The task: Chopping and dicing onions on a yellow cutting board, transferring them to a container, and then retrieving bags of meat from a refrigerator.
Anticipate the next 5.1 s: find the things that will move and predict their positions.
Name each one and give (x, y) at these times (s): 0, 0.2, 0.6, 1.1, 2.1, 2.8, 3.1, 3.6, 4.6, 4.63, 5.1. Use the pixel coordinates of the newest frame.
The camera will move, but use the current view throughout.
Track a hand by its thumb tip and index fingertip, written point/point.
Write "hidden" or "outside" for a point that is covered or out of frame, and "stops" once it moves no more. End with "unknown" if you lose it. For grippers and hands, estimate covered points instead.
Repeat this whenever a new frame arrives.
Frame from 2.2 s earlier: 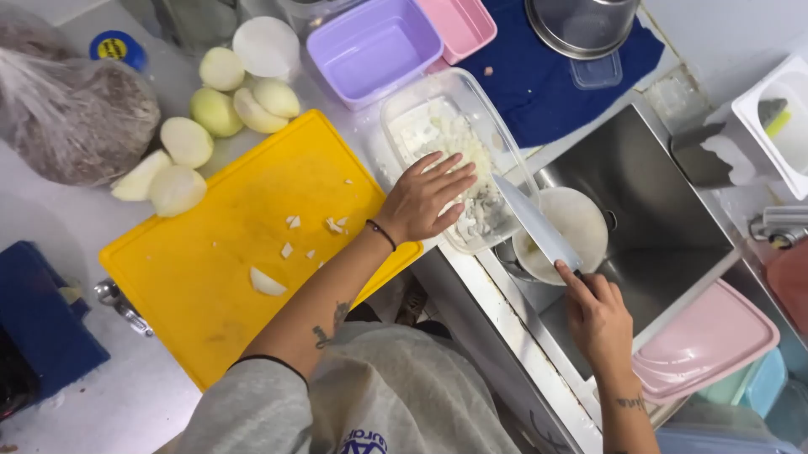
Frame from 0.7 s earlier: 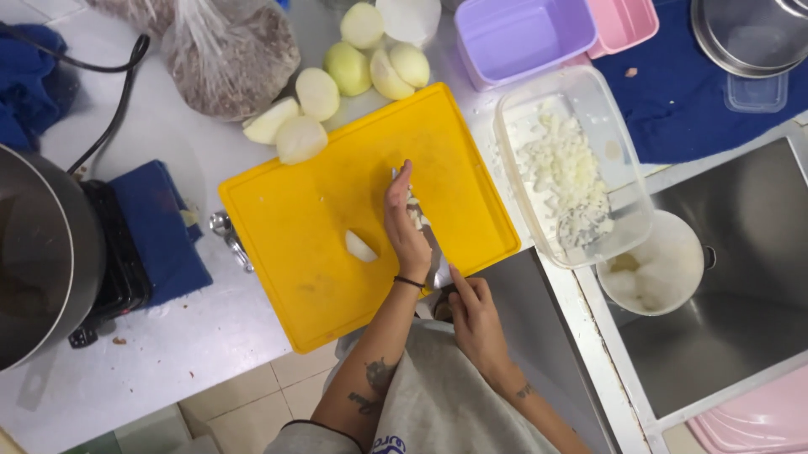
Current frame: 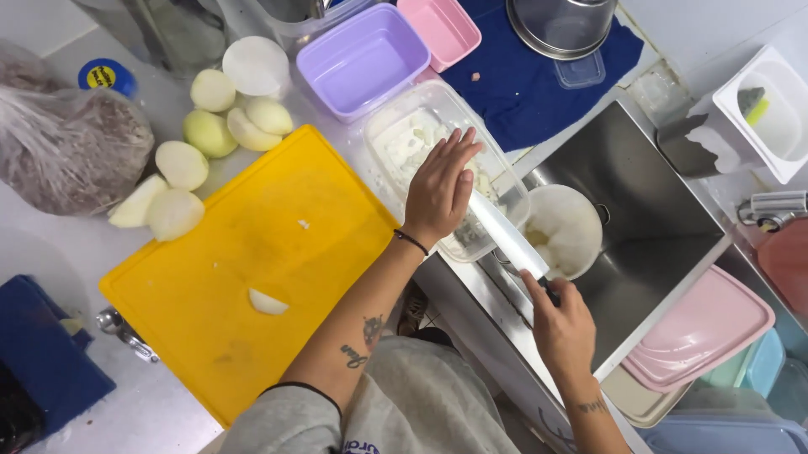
chef's knife with black handle: (511, 243) (538, 259) (596, 275) (391, 268) (282, 298) (405, 289) (298, 270) (265, 270) (269, 267) (262, 262) (265, 268)
left hand: (468, 170)/(484, 144) (461, 170)/(474, 146) (433, 199)/(397, 160) (243, 346)/(231, 334) (267, 289)/(247, 305) (269, 297)/(267, 289) (275, 307)/(264, 290) (270, 307)/(265, 296) (268, 308)/(262, 299) (268, 307)/(262, 298) (261, 307)/(257, 299)
right hand: (547, 294)/(528, 273) (570, 317)/(556, 295) (612, 337)/(608, 314) (421, 316)/(430, 311) (318, 317)/(322, 324) (442, 329)/(443, 316) (338, 304)/(346, 304) (309, 295)/(321, 296) stops

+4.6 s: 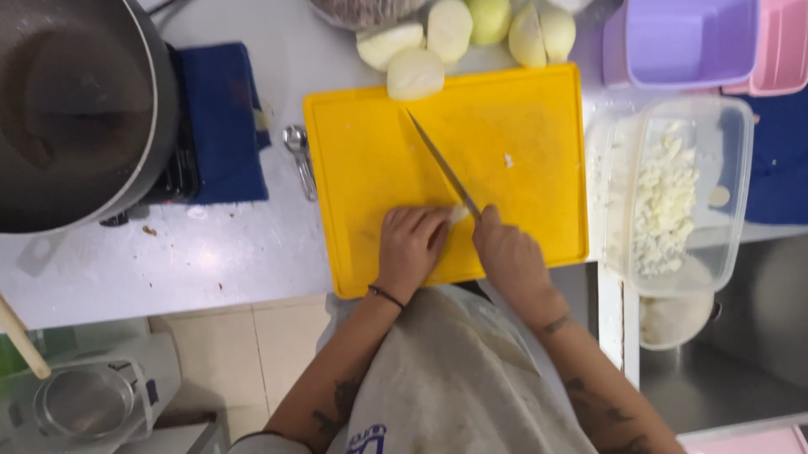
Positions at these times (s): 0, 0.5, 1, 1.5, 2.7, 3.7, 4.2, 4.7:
chef's knife with black handle: (452, 177) (454, 185) (448, 193) (444, 194) (434, 186) (436, 185) (412, 175) (413, 172)
small onion wedge: (456, 213) (455, 216) (451, 223) (446, 225) (443, 226) (439, 216) (428, 209) (426, 211)
left hand: (448, 225)/(451, 215) (447, 222)/(450, 213) (445, 226)/(446, 216) (440, 227)/(436, 218) (432, 223)/(430, 223) (437, 221)/(429, 216) (423, 216)/(424, 208) (420, 213)/(421, 213)
right hand: (481, 234)/(490, 237) (479, 236)/(490, 242) (472, 242)/(482, 251) (466, 243)/(477, 254) (456, 242)/(467, 236) (463, 230)/(480, 237) (444, 222)/(458, 229) (441, 224)/(455, 225)

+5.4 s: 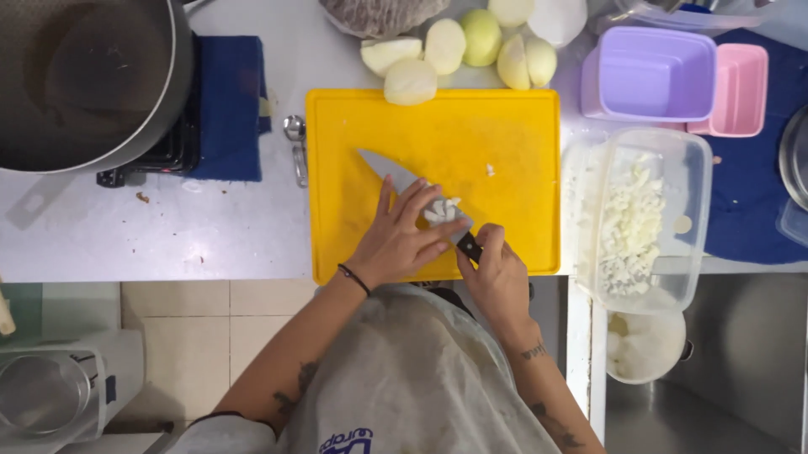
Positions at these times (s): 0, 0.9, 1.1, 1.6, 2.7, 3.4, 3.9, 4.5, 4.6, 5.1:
chef's knife with black handle: (429, 206) (524, 208) (514, 227) (442, 238) (652, 349) (571, 278) (468, 235) (644, 285) (661, 313) (685, 412)
bunch of diced onion bits: (442, 211) (447, 208) (447, 208) (451, 196) hidden hidden hidden hidden hidden hidden
left hand: (451, 241)/(466, 221) (411, 194)/(411, 161) (427, 161)/(432, 134) (436, 174)/(464, 152) (649, 251)/(665, 220) (471, 163)/(483, 141) (438, 189)/(456, 163) (656, 244)/(694, 209) (642, 276)/(676, 236) (644, 279)/(670, 226)
right hand: (459, 251)/(480, 241) (546, 256)/(548, 250) (533, 269)/(532, 269) (446, 274)/(445, 277) (633, 397)/(652, 396) (578, 316)/(585, 318) (479, 278)/(483, 280) (618, 338)/(633, 339) (635, 361)/(652, 360) outside/(664, 453)

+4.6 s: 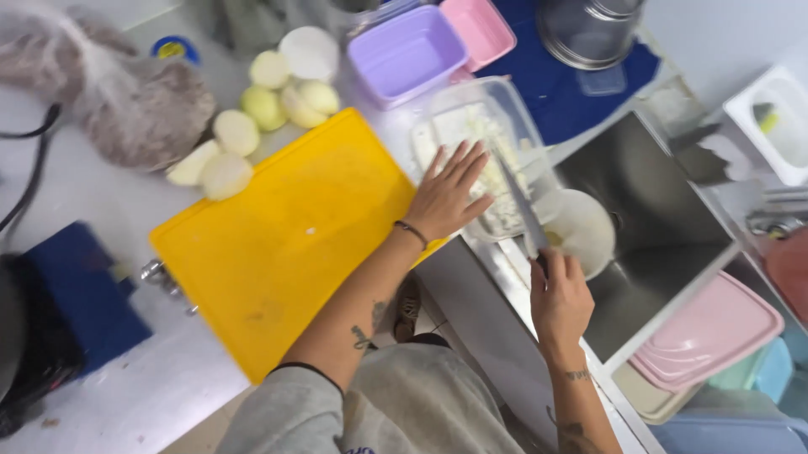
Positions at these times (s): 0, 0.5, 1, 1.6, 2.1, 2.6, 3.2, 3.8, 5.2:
chef's knife with black handle: (526, 214) (598, 275) (485, 254) (360, 252) (391, 226) (355, 197) (345, 179) (347, 197) (402, 174)
peeled onion half: (225, 175) (225, 175) (234, 170) (245, 232) (281, 240) (296, 240) (292, 276) (311, 288) (307, 268)
left hand: (493, 197)/(490, 154) (499, 198)/(486, 148) (263, 183)/(225, 161) (214, 234)/(230, 222) (282, 237)/(289, 221) (276, 230)/(301, 222) (308, 304)/(302, 254) (323, 321)/(318, 259) (334, 296)/(315, 239)
right hand: (535, 263)/(544, 254) (611, 323)/(607, 318) (509, 295)/(505, 295) (402, 273)/(402, 266) (420, 261)/(421, 254) (367, 251)/(364, 249) (344, 277)/(362, 246) (357, 285)/(370, 255) (380, 275)/(390, 255)

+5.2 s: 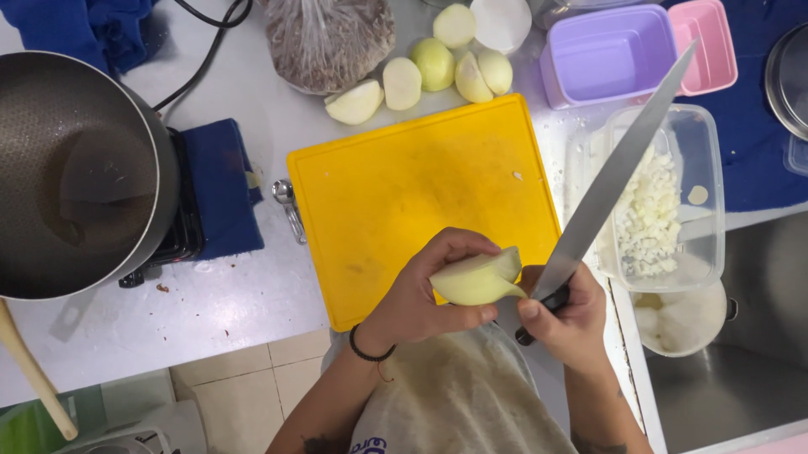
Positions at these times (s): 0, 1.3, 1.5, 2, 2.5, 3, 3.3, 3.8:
chef's knife with black handle: (593, 208) (554, 221) (593, 228) (619, 221) (609, 242) (635, 247) (647, 254) (656, 272)
peeled onion half: (476, 277) (483, 294) (488, 295) (491, 295) (492, 299) (493, 290) (497, 295) (499, 300)
left hand: (494, 317)/(492, 249) (492, 303)/(510, 281) (488, 308)/(512, 284) (492, 311)/(513, 284) (501, 318)/(514, 286) (497, 309)/(513, 275) (501, 313)/(518, 280) (494, 313)/(521, 287)
right hand: (524, 301)/(539, 283) (516, 316)/(523, 274) (520, 319)/(538, 293) (522, 321)/(558, 303) (520, 322)/(556, 308) (523, 314)/(550, 301) (530, 319)/(555, 300) (534, 319)/(550, 306)

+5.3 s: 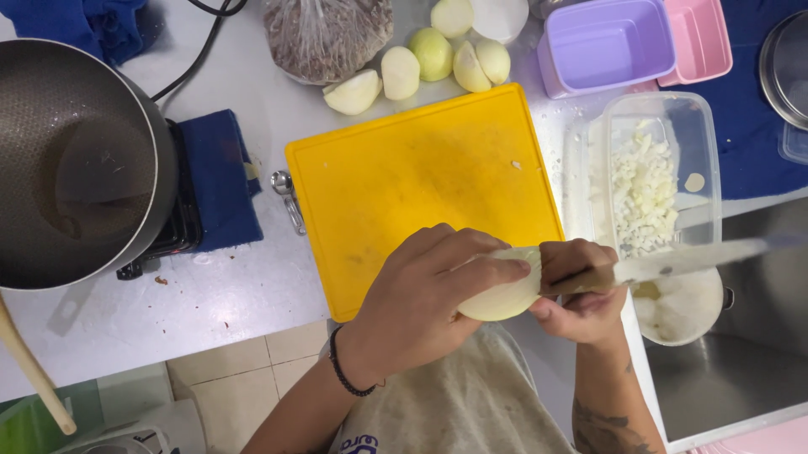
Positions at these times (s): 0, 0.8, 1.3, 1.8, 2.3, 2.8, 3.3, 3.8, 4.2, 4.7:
chef's knife with black handle: (656, 265) (552, 271) (571, 200) (533, 229) (567, 364) outside outside outside outside outside
peeled onion half: (501, 285) (489, 270) (486, 257) (517, 292) (506, 392) outside outside outside outside outside
left hand: (482, 289)/(521, 269) (477, 282)/(503, 253) (502, 277)/(491, 228) (524, 300)/(534, 254) (527, 380)/(522, 393) outside outside outside outside outside
right hand: (534, 304)/(551, 291) (526, 300)/(532, 262) (504, 286)/(512, 248) (529, 313)/(540, 278) (525, 410)/(540, 393) outside outside outside outside outside

